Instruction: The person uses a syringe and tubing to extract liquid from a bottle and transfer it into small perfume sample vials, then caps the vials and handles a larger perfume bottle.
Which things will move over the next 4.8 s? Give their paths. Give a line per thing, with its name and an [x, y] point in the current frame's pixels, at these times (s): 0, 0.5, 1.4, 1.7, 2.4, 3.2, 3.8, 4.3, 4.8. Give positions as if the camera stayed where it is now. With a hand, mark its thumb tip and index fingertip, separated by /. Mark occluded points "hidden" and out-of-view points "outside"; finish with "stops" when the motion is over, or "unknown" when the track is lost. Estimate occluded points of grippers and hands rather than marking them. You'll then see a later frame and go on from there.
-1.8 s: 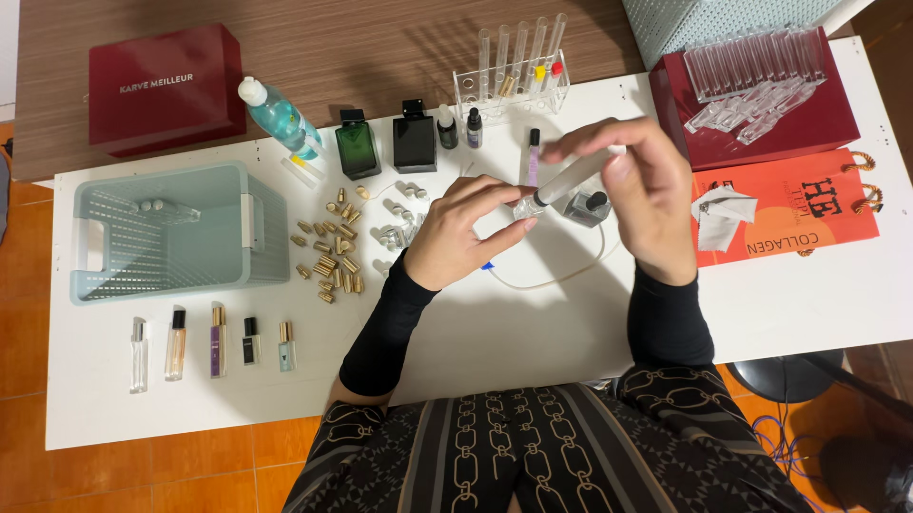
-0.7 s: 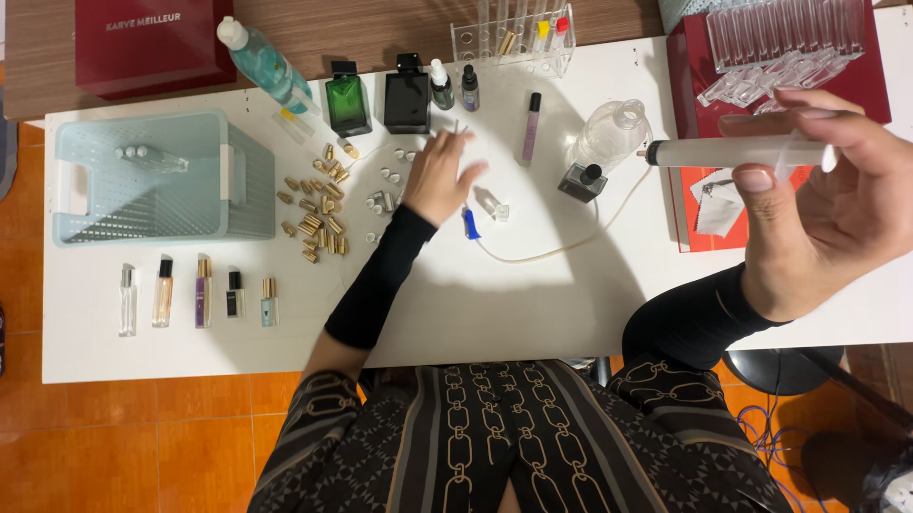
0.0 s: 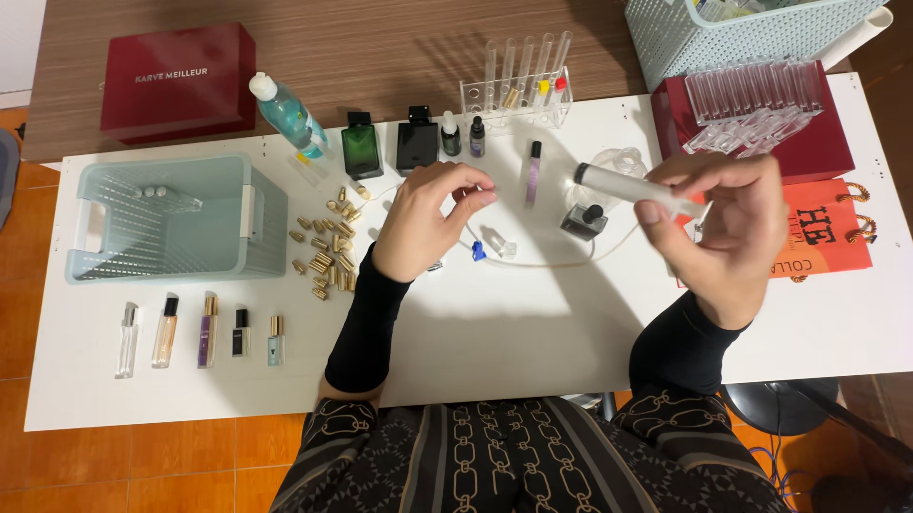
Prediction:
clear plastic syringe: [635, 190] [571, 204] [560, 197] [697, 170] [746, 155] [525, 179] [489, 180] [482, 193] [489, 200]
clear tubing with blue connector: [478, 251] [419, 252] [414, 265] [433, 214] [464, 183] [343, 223] [211, 258] [152, 307] [183, 303]
left hand: [495, 196]/[484, 188] [480, 190]/[482, 180] [473, 176]/[476, 167] [471, 167]/[481, 176] [489, 172]/[508, 178] [493, 180]/[545, 137] [447, 147]/[495, 168] [427, 133]/[471, 159] [432, 133]/[478, 161]
right hand: [646, 200]/[705, 177] [557, 216]/[572, 184] [546, 215]/[556, 184] [678, 170]/[700, 153] [734, 178]/[755, 154] [536, 186]/[545, 158] [502, 224]/[524, 232] [503, 261]/[517, 262] [512, 274]/[528, 276]

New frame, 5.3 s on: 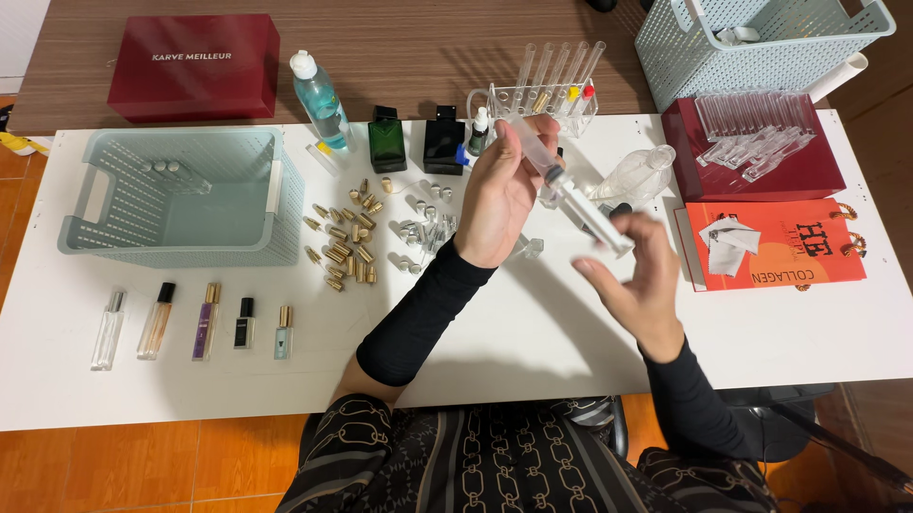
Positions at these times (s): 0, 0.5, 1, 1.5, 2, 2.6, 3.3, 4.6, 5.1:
clear plastic syringe: [559, 182] [757, 99] [735, 128] [741, 139] [690, 144] [695, 163] [735, 190] [536, 234] [535, 225]
clear tubing with blue connector: [461, 154] [612, 57] [543, 235] [594, 181] [578, 183] [570, 201] [511, 258] [499, 209] [488, 179]
left hand: [496, 129]/[546, 134] [575, 188]/[598, 126] [580, 183]/[595, 147] [578, 200]/[593, 177] [569, 193]/[571, 176] [566, 201]/[568, 194] [534, 190]/[544, 205] [496, 189]/[501, 155] [475, 152]/[479, 136]
right hand: [574, 258]/[605, 230] [762, 131]/[797, 71] [762, 133]/[772, 142] [874, 134]/[743, 177] [812, 115]/[715, 167] [824, 141]/[716, 185] [891, 191]/[760, 223] [538, 235]/[514, 219] [527, 241]/[510, 202]

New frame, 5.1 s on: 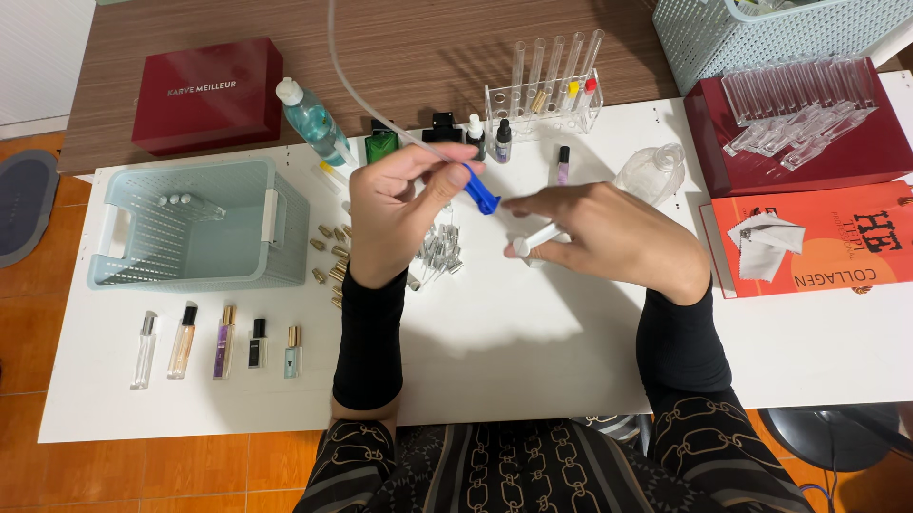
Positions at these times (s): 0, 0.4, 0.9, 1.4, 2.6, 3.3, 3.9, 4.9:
clear plastic syringe: [539, 237] [547, 226] [549, 217] [596, 184] [821, 133] [791, 134] [750, 133] [674, 163]
small clear glass vial: [537, 254] [537, 254] [537, 254] [537, 254] [533, 247] [570, 212] [590, 208] [589, 219]
clear tubing with blue connector: [481, 194] [497, 193] [501, 202] [530, 227] [515, 282] stops
left hand: [462, 170]/[469, 150] [479, 180]/[483, 164] [488, 191]/[498, 188] [507, 206]/[513, 195] [525, 264]/[538, 230] [564, 233]/[551, 211] [579, 229]/[575, 202] [586, 239]/[589, 205]
right hand: [531, 254]/[512, 213] [559, 228]/[512, 186] [518, 220]/[521, 207] [546, 203]/[554, 173] outside/[871, 146] outside/[868, 137] [883, 89]/[781, 167] [755, 94]/[741, 168]

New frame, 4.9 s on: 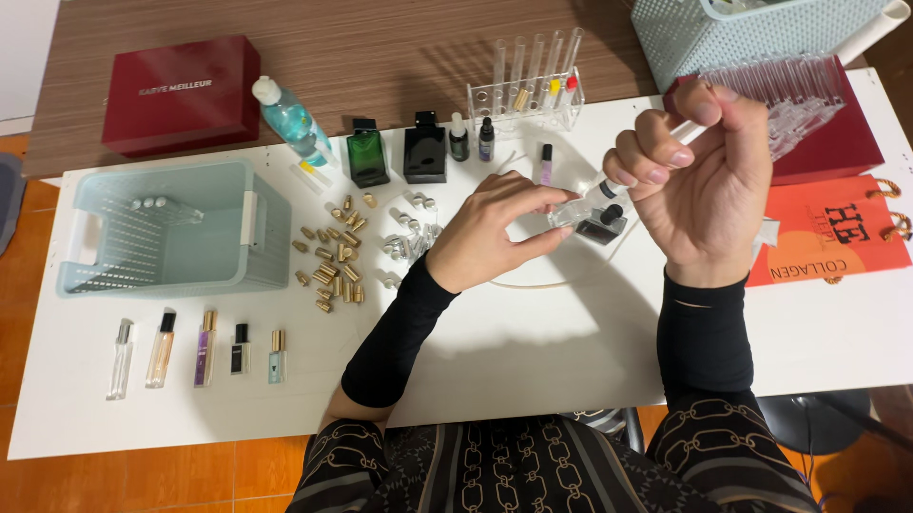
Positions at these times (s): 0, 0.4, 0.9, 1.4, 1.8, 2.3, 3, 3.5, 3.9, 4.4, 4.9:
clear plastic syringe: [649, 157] [639, 159] [610, 157] [521, 225] [519, 232] [518, 239] stops
small clear glass vial: [568, 214] [566, 214] [551, 205] [442, 151] [459, 157] [469, 160] [490, 186] [491, 199] [510, 221] [510, 217] [501, 211]
silver spray pump cap: hidden hidden hidden hidden hidden [465, 274] [618, 213] [670, 181] [584, 177] [537, 179] [510, 198]
left hand: [565, 234]/[568, 199] [566, 236]/[563, 203] [550, 227]/[545, 195] [449, 170]/[428, 145] [464, 176]/[449, 147] [473, 183]/[458, 149] [491, 209]/[478, 176] [494, 225]/[489, 190] [507, 246]/[506, 210] [511, 241]/[503, 211] [508, 234]/[494, 204]
right hand: [725, 87]/[713, 160] [689, 118]/[693, 130] [628, 171]/[640, 103] [519, 215]/[523, 183] [466, 254]/[459, 238] [466, 285]/[464, 271] [594, 218]/[607, 185] [661, 184]/[700, 155] [582, 190]/[595, 161] [540, 196]/[543, 162] [514, 209]/[515, 180]

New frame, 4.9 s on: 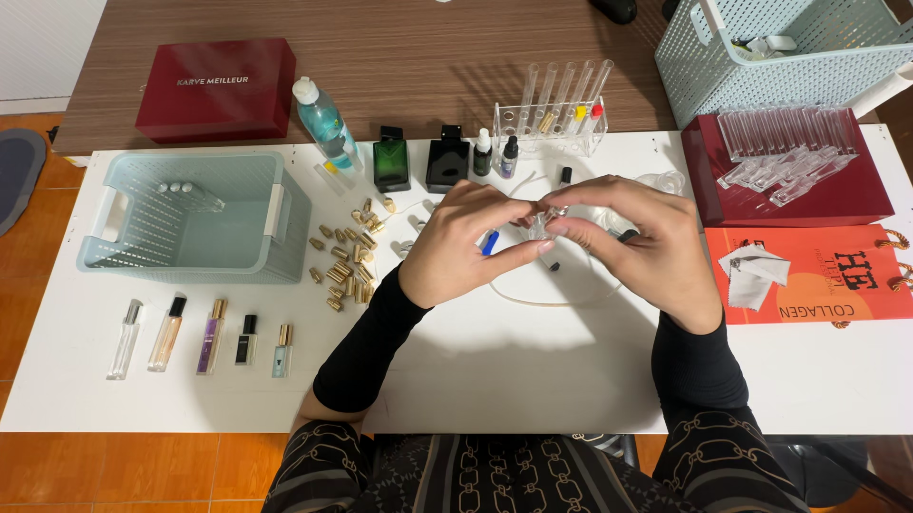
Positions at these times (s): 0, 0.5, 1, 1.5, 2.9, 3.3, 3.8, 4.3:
small clear glass vial: [539, 228] [541, 227] [546, 232] [547, 236] [533, 216] [531, 221] [544, 215] [766, 257]
silver spray pump cap: [553, 215] [557, 214] [561, 221] [566, 224] [549, 201] [546, 208] [570, 192] hidden
left hand: [545, 250]/[534, 220] [545, 249]/[531, 222] [547, 254]/[540, 222] [550, 259]/[539, 228] [537, 241]/[529, 207] [533, 246]/[525, 213] [526, 242]/[511, 211] [376, 174]/[408, 242]
right hand: [556, 226]/[560, 198] [557, 226]/[553, 197] [547, 250]/[554, 176] [554, 242]/[548, 185] [547, 219]/[533, 195] [546, 225]/[530, 200] [554, 210]/[536, 202] [709, 258]/[704, 258]

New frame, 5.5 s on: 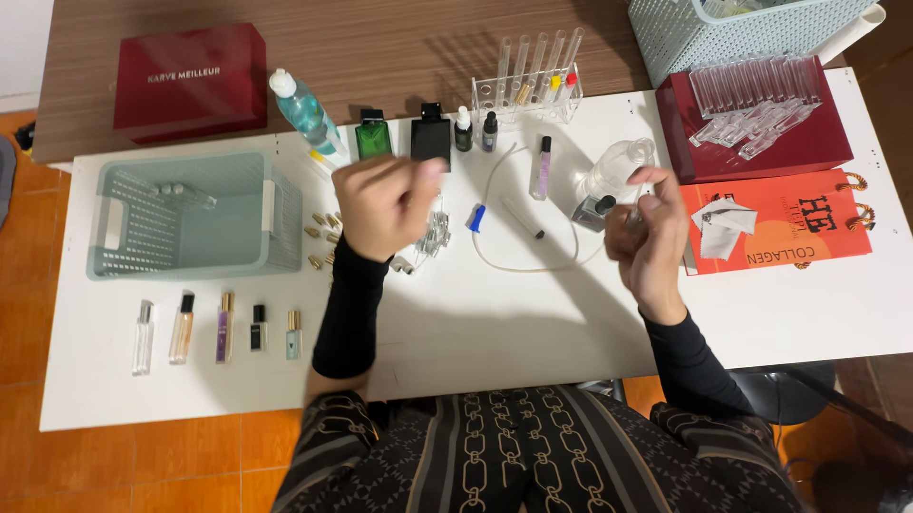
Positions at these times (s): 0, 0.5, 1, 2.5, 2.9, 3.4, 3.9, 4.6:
left hand: [433, 162]/[418, 195] [512, 155]/[462, 167] [526, 190]/[466, 199] [517, 110]/[486, 147] [504, 161]/[518, 72] [293, 114]/[381, 145] [535, 147]/[473, 165] [537, 175]/[485, 182]
right hand: [649, 197]/[635, 184] [633, 151]/[658, 141] [670, 113]/[691, 116] [619, 207]/[655, 199] [695, 139]/[719, 140] [626, 191]/[644, 177] [698, 142]/[729, 144] [648, 192]/[694, 172]

